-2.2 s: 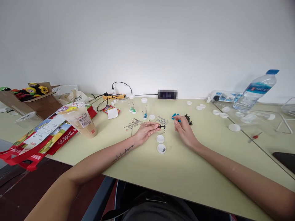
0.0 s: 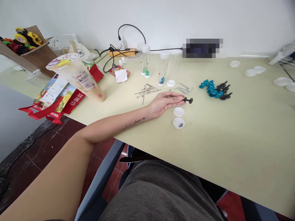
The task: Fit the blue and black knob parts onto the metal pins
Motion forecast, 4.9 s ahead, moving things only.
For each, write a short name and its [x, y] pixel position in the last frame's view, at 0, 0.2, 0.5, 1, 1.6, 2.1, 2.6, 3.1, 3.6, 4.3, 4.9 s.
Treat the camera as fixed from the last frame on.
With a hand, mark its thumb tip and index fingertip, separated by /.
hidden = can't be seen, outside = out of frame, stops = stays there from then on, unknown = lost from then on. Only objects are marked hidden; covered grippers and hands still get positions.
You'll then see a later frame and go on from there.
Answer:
black knob on a metal pin: [188, 100] [187, 100] [188, 101] [190, 105] [192, 106] [192, 107] [193, 104] stops
left hand: [182, 98]/[184, 96] [181, 99]/[184, 97] [182, 100]/[183, 97] [184, 104]/[187, 101] [186, 106]/[188, 101] [186, 107]/[189, 101] [186, 105]/[189, 100] stops

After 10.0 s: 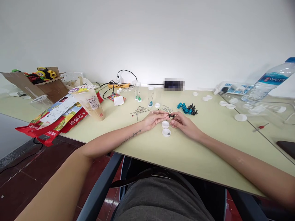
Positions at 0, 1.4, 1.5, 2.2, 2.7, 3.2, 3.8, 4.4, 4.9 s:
right hand: [173, 121]/[170, 116] [173, 121]/[170, 116] [172, 121]/[170, 116] [173, 121]/[173, 115] [175, 119]/[175, 116] [175, 120]/[176, 117] [176, 119]/[176, 118] stops

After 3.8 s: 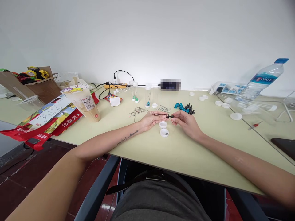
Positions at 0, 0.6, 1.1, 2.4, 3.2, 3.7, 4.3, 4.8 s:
right hand: [173, 118]/[173, 118] [173, 118]/[173, 118] [173, 117]/[172, 119] [173, 117]/[172, 120] [172, 118]/[171, 118] [173, 117]/[172, 123] [173, 118]/[171, 122] [172, 119]/[171, 120]

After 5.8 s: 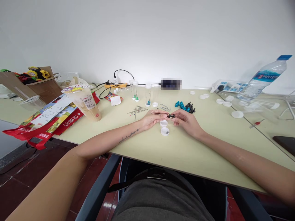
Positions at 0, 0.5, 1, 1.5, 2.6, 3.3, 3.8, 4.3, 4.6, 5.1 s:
right hand: [173, 118]/[172, 116] [173, 118]/[172, 119] [173, 118]/[172, 117] [172, 119]/[172, 117] [174, 115]/[174, 123] [173, 118]/[173, 118] stops

